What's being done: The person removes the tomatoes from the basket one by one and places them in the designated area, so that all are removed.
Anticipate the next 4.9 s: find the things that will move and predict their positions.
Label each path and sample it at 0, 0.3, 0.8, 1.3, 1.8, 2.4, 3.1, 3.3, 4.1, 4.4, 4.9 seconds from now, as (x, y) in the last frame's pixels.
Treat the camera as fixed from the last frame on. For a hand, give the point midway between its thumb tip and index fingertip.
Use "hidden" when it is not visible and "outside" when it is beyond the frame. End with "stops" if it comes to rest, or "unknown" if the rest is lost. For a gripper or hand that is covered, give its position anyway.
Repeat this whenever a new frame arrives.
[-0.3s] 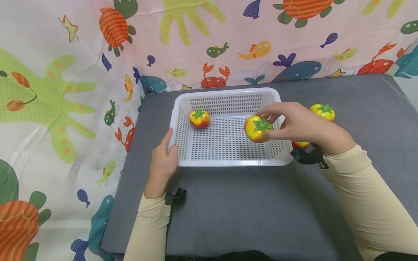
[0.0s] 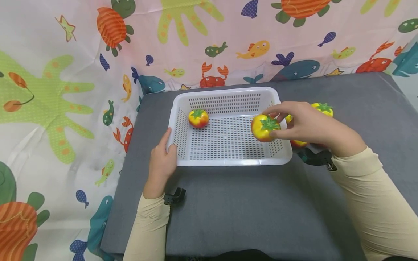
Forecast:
yellow-red toy tomato: (264, 128) (273, 128) (289, 129) (302, 133) (310, 142) (307, 153) (305, 157) stops
right hand: (267, 127) (275, 127) (293, 128) (306, 133) (313, 142) (309, 153) (306, 157) (305, 157) (307, 157) stops

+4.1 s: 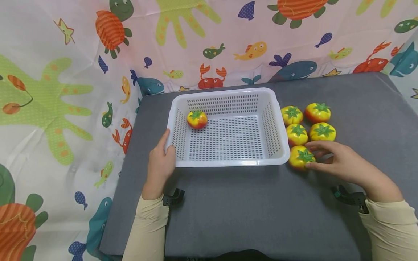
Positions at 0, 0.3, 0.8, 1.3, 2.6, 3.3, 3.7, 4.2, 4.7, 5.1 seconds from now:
right hand: (305, 157) (306, 157) (308, 156) (305, 152) (282, 132) (265, 123) (253, 121) (245, 120) (231, 120) (223, 120)

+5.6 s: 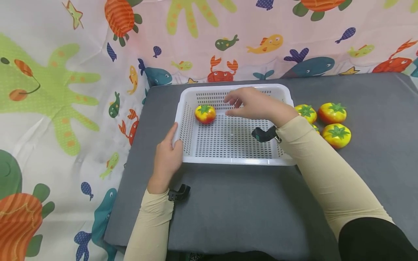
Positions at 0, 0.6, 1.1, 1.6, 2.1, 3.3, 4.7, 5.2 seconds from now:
yellow-red toy tomato: (205, 114) (205, 114) (205, 114) (205, 114) (205, 114) (205, 115) (208, 105) (213, 103)
right hand: (226, 111) (215, 111) (211, 104) (207, 99) (207, 104) (203, 114) (206, 104) (212, 102)

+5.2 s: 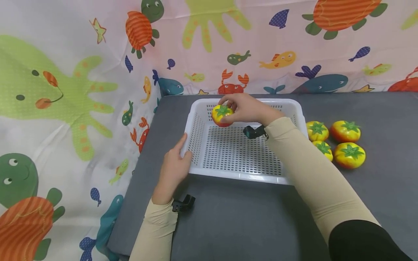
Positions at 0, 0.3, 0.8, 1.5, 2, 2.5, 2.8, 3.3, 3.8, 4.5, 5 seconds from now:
yellow-red toy tomato: (223, 115) (225, 116) (227, 119) (239, 127) (242, 133) (244, 136) (247, 135) (258, 137) (269, 140) (294, 145) (313, 149)
right hand: (222, 114) (224, 115) (226, 118) (238, 126) (241, 132) (242, 134) (245, 133) (255, 135) (269, 139) (292, 144) (310, 146)

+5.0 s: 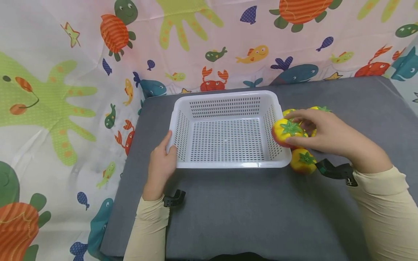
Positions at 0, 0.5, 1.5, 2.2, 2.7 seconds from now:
yellow-red toy tomato: (287, 133) (315, 136) (334, 155) (331, 161) (331, 161)
right hand: (286, 131) (314, 133) (334, 152) (329, 159) (329, 158)

